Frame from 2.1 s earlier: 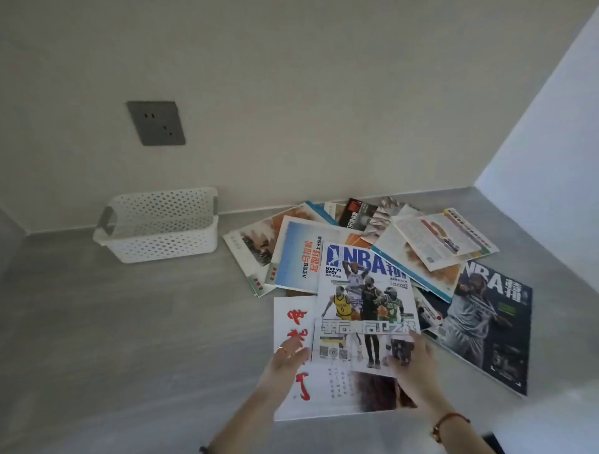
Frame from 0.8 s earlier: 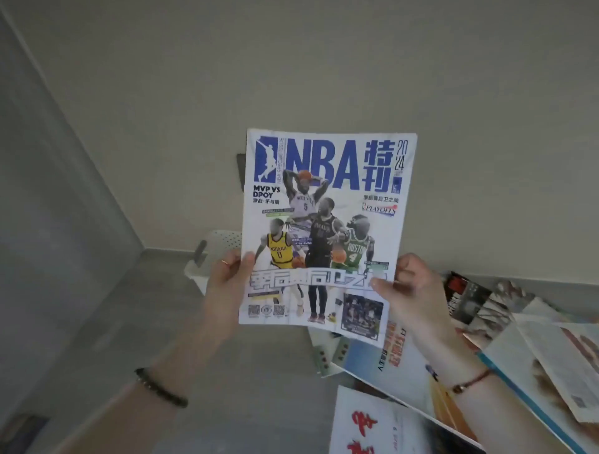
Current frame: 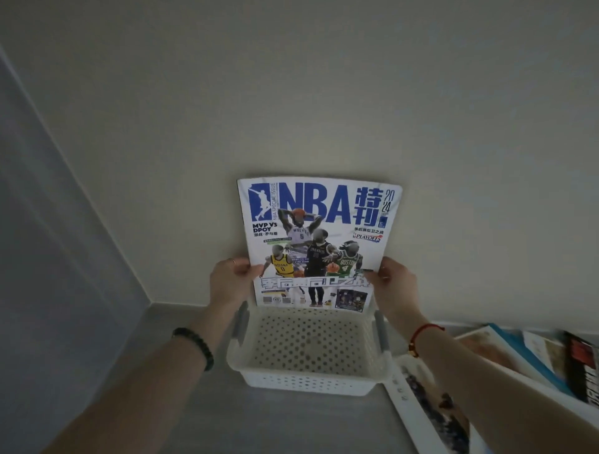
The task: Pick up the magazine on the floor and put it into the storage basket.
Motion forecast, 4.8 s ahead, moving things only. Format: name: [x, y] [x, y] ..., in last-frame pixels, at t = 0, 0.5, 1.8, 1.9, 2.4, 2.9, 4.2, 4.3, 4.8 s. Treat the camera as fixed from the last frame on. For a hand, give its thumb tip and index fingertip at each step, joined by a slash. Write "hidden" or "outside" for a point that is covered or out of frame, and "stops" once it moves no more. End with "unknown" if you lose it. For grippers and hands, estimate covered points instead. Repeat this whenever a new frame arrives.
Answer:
white NBA magazine: [316, 245] [323, 266] [353, 294] [353, 294] [353, 294] [353, 294] hidden hidden hidden
red-titled magazine with autumn forest cover: outside outside outside outside outside outside [321, 275] [320, 274] [326, 268]
left hand: [261, 266]/[258, 266] [268, 278]/[264, 282] outside outside outside outside [268, 276]/[257, 274] [267, 275]/[252, 269] [272, 269]/[266, 265]
right hand: [366, 270]/[365, 266] [370, 283]/[371, 280] outside outside outside outside [375, 277]/[369, 272] [374, 278]/[372, 273] [379, 275]/[382, 269]

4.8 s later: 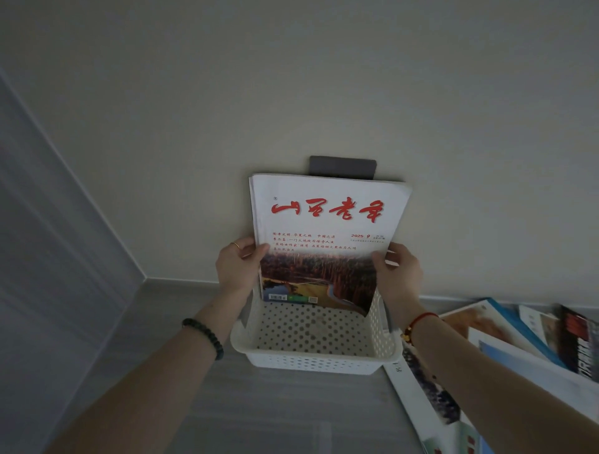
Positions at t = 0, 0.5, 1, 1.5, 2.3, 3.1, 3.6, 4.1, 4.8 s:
Special Focus magazine with pink field cover: [555, 446] [555, 446] [555, 446] outside [513, 348] [321, 238] [316, 253] [309, 252] [280, 250]
left hand: [267, 244]/[260, 240] [270, 256]/[245, 252] [468, 392]/[432, 368] outside [519, 419]/[507, 395] [272, 249]/[266, 245] [277, 256]/[267, 246] [275, 257]/[269, 250] [575, 406]/[583, 407]
right hand: [376, 250]/[380, 244] [415, 274]/[412, 251] outside outside outside [377, 244]/[374, 245] [369, 257]/[395, 244] [389, 267]/[395, 245] outside

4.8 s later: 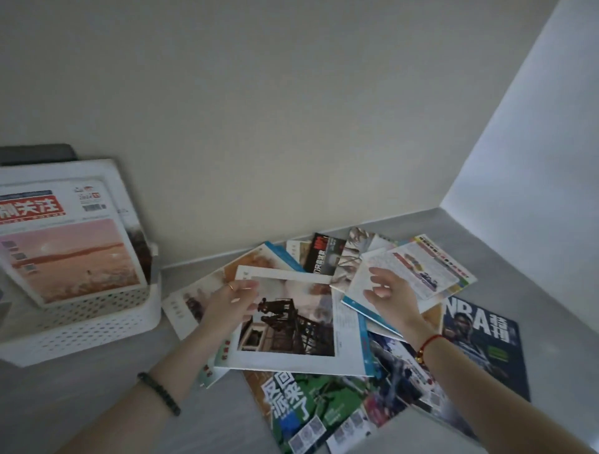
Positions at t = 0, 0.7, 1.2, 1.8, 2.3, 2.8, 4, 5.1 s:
Special Focus magazine with red and blue cover: [421, 271] [419, 274] [414, 239] [252, 260] [56, 209] [80, 246] [55, 244] [55, 244]
red-titled magazine with green lake cover: [295, 323] [295, 323] [295, 323] [295, 323] [295, 323] [295, 323] [295, 323] [284, 281]
left hand: [256, 286]/[258, 285] [373, 293]/[376, 289] [434, 254]/[409, 237] [220, 260]/[230, 242] outside [6, 257]/outside [189, 315]/[175, 308] [206, 306]/[202, 307]
right hand: [363, 292]/[367, 272] [433, 288]/[439, 291] [411, 260]/[413, 247] [280, 245]/[276, 233] [109, 212]/[113, 208] [112, 239]/[106, 234] [309, 300]/[309, 284] [303, 277]/[289, 274]

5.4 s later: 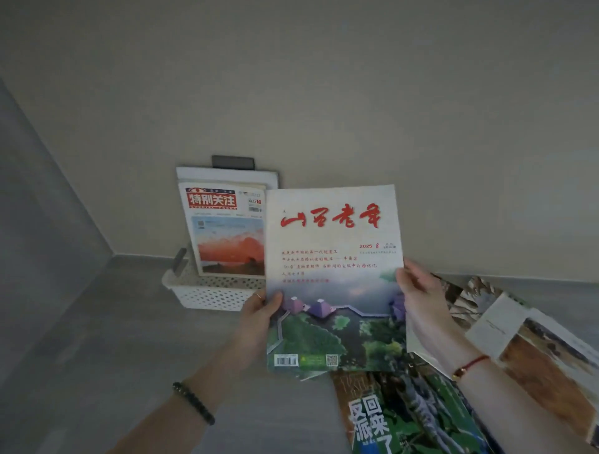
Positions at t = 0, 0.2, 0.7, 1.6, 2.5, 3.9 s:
red-titled magazine with green lake cover: [335, 279] [293, 248] [238, 209] [234, 223] [254, 232] [254, 232]
red-titled magazine with autumn forest cover: [533, 365] [533, 365] [533, 365] [533, 365] [533, 365] [462, 325]
left hand: [283, 294]/[288, 292] [229, 264]/[234, 259] [182, 216]/[179, 211] [197, 232]/[189, 227] [395, 321]/[392, 314] [462, 258]/[465, 262]
right hand: [397, 270]/[384, 260] [338, 248]/[332, 245] [272, 211]/[268, 209] [271, 228]/[276, 222] [507, 381]/[515, 350] [536, 249]/[546, 212]

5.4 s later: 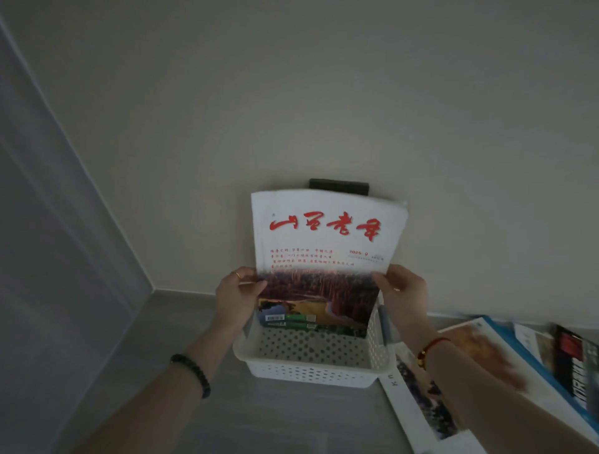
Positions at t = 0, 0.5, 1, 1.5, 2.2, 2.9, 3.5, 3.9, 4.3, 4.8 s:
red-titled magazine with autumn forest cover: [477, 384] [477, 384] [477, 384] [486, 402] [500, 427] [575, 418] outside [379, 259] [320, 255] [319, 271]
left hand: [265, 281]/[263, 278] [273, 275]/[267, 263] [352, 347]/[328, 301] outside/[487, 427] outside outside/[422, 405] [430, 378]/[422, 331] [295, 262]/[306, 253] [271, 257]/[266, 251] [273, 270]/[255, 251]
right hand: [374, 273]/[373, 271] [367, 273]/[375, 258] [528, 375]/[536, 336] outside outside outside [508, 332]/[573, 234] [422, 280]/[426, 261] [373, 262]/[367, 255] [361, 277]/[387, 263]

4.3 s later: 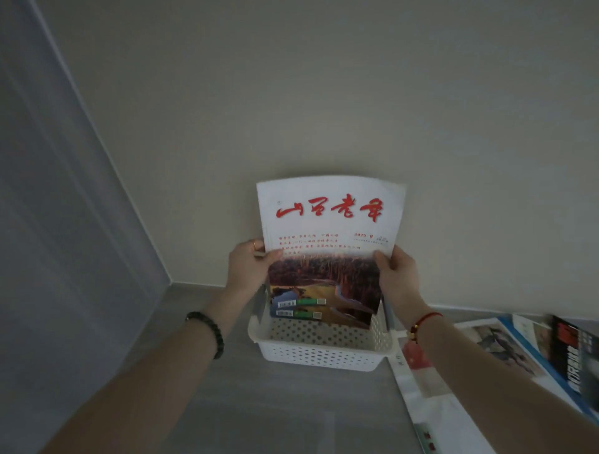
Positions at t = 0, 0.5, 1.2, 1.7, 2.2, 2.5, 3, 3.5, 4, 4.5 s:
red-titled magazine with autumn forest cover: [328, 245] [327, 260] [358, 288] stops
red-titled magazine with purple night cover: [477, 388] [477, 388] [477, 388] [503, 402] outside outside outside [360, 212] [329, 261] [330, 255]
left hand: [282, 249]/[277, 244] [284, 262]/[267, 245] [319, 302]/[300, 279] [433, 435]/[425, 419] outside [522, 410]/[547, 438] [468, 371]/[460, 351] [290, 223]/[280, 216] [283, 265]/[278, 264] [289, 260]/[281, 247]
right hand: [376, 253]/[371, 247] [366, 268]/[390, 256] [494, 365]/[510, 321] outside/[492, 402] outside outside outside [414, 230]/[411, 231] [380, 270]/[378, 271] [363, 269]/[381, 246]

